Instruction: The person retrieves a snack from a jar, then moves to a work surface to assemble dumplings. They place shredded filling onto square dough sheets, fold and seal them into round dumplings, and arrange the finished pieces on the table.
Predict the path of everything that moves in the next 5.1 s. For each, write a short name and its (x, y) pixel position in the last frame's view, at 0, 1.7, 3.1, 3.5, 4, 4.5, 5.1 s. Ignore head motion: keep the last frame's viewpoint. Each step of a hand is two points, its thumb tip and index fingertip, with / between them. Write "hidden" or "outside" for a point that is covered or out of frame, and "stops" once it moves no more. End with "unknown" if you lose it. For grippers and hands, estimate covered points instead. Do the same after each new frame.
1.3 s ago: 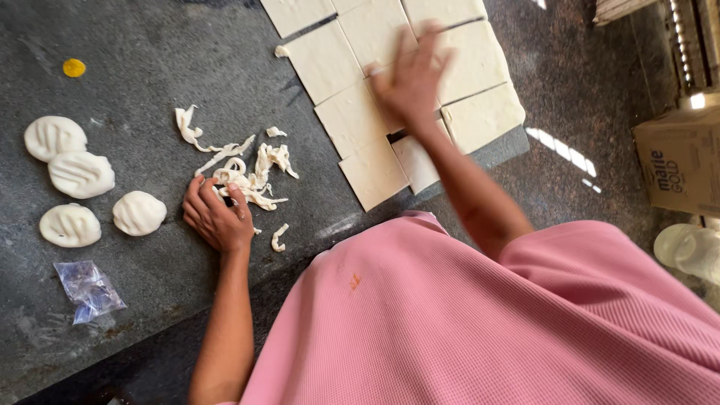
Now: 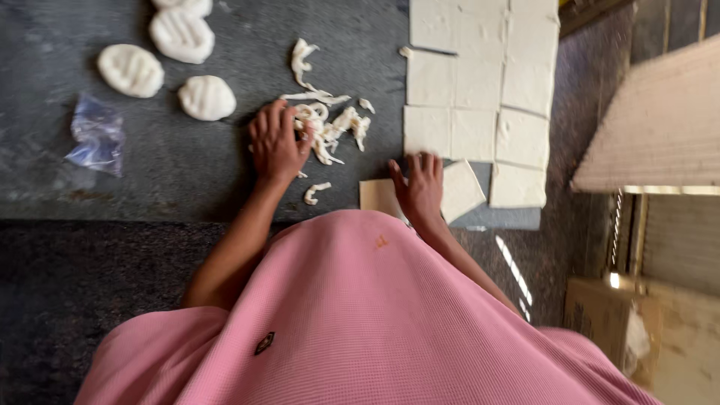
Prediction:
square dough sheet (shaped into a dumpling): (381, 196) (333, 127) (227, 180) (227, 180) (227, 180) (225, 182) (219, 163)
square dough sheet: (428, 132) (334, 126) (232, 175) (232, 175) (232, 175) (231, 179) (225, 162)
bunch of white shredded strips: (318, 126) (287, 124) (309, 132) (333, 119) (296, 124) (194, 191) (178, 167)
left hand: (309, 123)/(293, 110) (302, 117)/(312, 108) (322, 155)/(294, 105) (329, 129)/(318, 116) (276, 119)/(229, 87) (175, 189)/(160, 186) (171, 179)/(167, 175)
right hand: (389, 173)/(402, 157) (357, 169)/(343, 154) (314, 134)/(303, 115) (325, 135)/(316, 114) (311, 116)/(293, 92) (219, 187)/(201, 169) (220, 160)/(216, 157)

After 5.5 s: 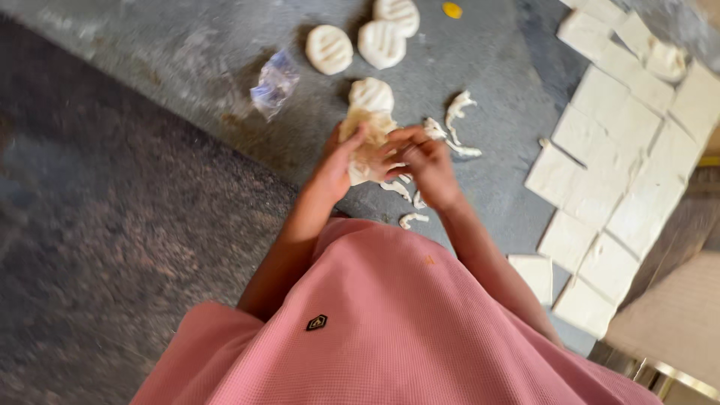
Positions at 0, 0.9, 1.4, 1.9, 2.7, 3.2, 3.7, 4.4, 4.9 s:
square dough sheet (shaped into a dumpling): (368, 146) (431, 127) (445, 101) (424, 70) (409, 109) (413, 120) (413, 132) (435, 152) (453, 176)
square dough sheet: (368, 146) (428, 125) hidden hidden hidden hidden hidden hidden hidden
left hand: (366, 126)/(368, 115) (444, 93)/(457, 48) (400, 83)/(399, 39) (382, 59)/(371, 17) (351, 81)/(371, 50) (367, 74)/(371, 43) (390, 55)/(382, 7) (463, 188)/(455, 123) (477, 208)/(490, 130)
right hand: (409, 139)/(400, 134) (480, 123)/(468, 104) (420, 112)/(422, 90) (397, 85)/(397, 68) (380, 110)/(385, 111) (396, 127)/(394, 116) (438, 109)/(418, 102) (467, 151)/(464, 126) (475, 187)/(481, 156)

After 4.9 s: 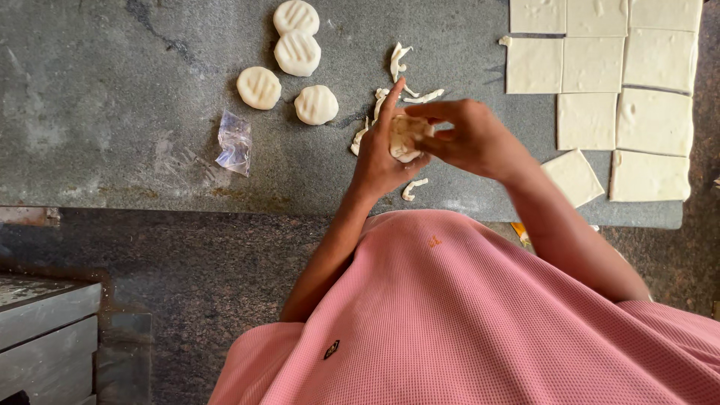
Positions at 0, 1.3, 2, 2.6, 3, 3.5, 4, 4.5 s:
square dough sheet (shaped into a dumpling): (407, 136) (412, 143) (362, 130) (370, 138) (378, 155) (398, 168) (325, 166) (326, 167)
left hand: (436, 156)/(401, 81) (420, 147)/(404, 92) (335, 102)/(354, 104) (402, 144)/(346, 108) (393, 149)/(360, 106) (406, 169)/(378, 109) (300, 146)/(288, 135) (281, 163)/(311, 145)
right hand: (415, 141)/(405, 110) (410, 156)/(403, 141) (441, 97)/(426, 92) (377, 154)/(358, 127) (380, 165)/(365, 157) (402, 166)/(392, 157) (435, 102)/(390, 86) (389, 161)/(376, 148)

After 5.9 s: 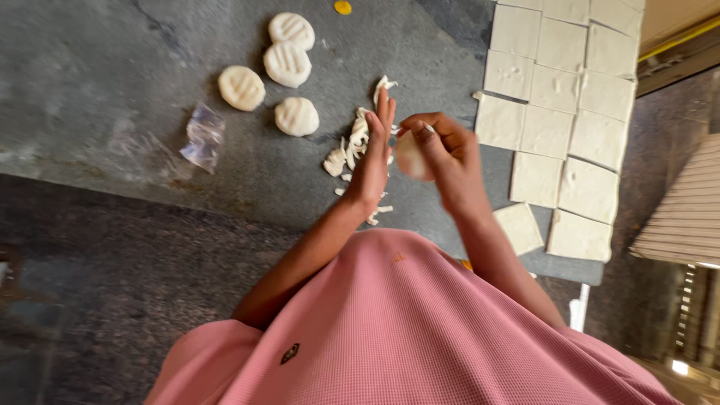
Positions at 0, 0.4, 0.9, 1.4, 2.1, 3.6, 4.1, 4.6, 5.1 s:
square dough sheet (shaped into a dumpling): (415, 155) (412, 175) (412, 175) (421, 180) (330, 83) stops
square dough sheet: (518, 228) (518, 228) (518, 228) (518, 228) (517, 220) (405, 163) (472, 168) (447, 164) (418, 166)
square dough sheet: (536, 179) (536, 179) (536, 179) (536, 179) (536, 179) (532, 178) (478, 147) (420, 169) (403, 171)
left hand: (360, 115)/(377, 89) (313, 125)/(319, 115) (378, 155)/(373, 144) (424, 185)/(411, 160) (349, 160)/(343, 144) (379, 152)/(389, 147) (427, 160)/(436, 150) (424, 159)/(410, 146) (391, 156)/(392, 156)
right hand: (418, 132)/(407, 130) (440, 130)/(440, 120) (412, 136)/(432, 153) (495, 149)/(499, 177) (511, 210)/(537, 206) (536, 169)/(554, 174) (505, 148)/(509, 144) (460, 149)/(425, 148) (427, 153)/(421, 152)

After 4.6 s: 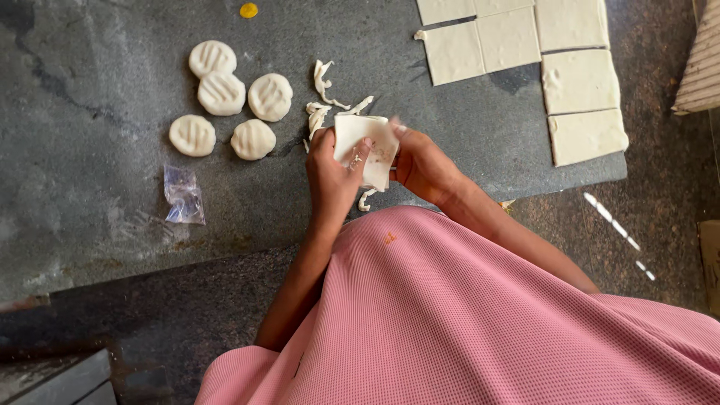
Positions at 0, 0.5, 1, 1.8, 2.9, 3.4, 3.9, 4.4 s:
square dough sheet: (367, 152) (332, 169) (244, 203) (220, 229) (197, 211) (242, 196) (246, 193) (216, 194)
square dough sheet: (371, 152) (357, 161) (269, 193) (267, 202) (263, 196) (276, 188) (271, 190) (265, 192)
bunch of white shredded strips: (316, 119) (316, 119) (316, 119) (272, 179) (256, 189) (272, 188) (267, 190) (261, 194)
left hand: (369, 142)/(352, 134) (337, 153)/(342, 150) (313, 199)/(290, 192) (246, 204)/(228, 199) (245, 196)/(243, 192) (257, 191)/(251, 186) (246, 197)/(226, 189) (243, 191)/(225, 187)
right hand: (399, 117)/(368, 129) (367, 136)/(364, 136) (346, 132)/(341, 116) (271, 174)/(266, 170) (262, 185)/(244, 182) (348, 209)/(316, 189) (349, 204)/(340, 199) (262, 188)/(246, 188)

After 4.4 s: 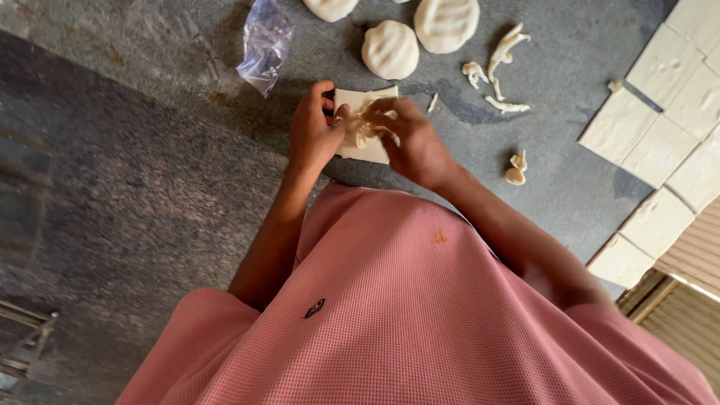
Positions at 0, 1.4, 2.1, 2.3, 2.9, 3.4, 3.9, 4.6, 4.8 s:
square dough sheet: (366, 124) (501, 174) (606, 214) (643, 219) outside outside outside outside outside
square dough sheet: (366, 124) (501, 174) (606, 214) (643, 219) outside outside outside outside outside
bunch of white shredded strips: (362, 124) hidden hidden (603, 169) (696, 210) (706, 202) hidden hidden hidden
left hand: (348, 107)/(328, 85) (494, 205)/(492, 155) (589, 229)/(579, 206) (650, 267)/(642, 207) outside outside outside outside outside
right hand: (391, 137)/(377, 125) (542, 153)/(505, 142) (664, 224)/(609, 186) outside/(680, 185) outside outside outside outside outside/(718, 150)

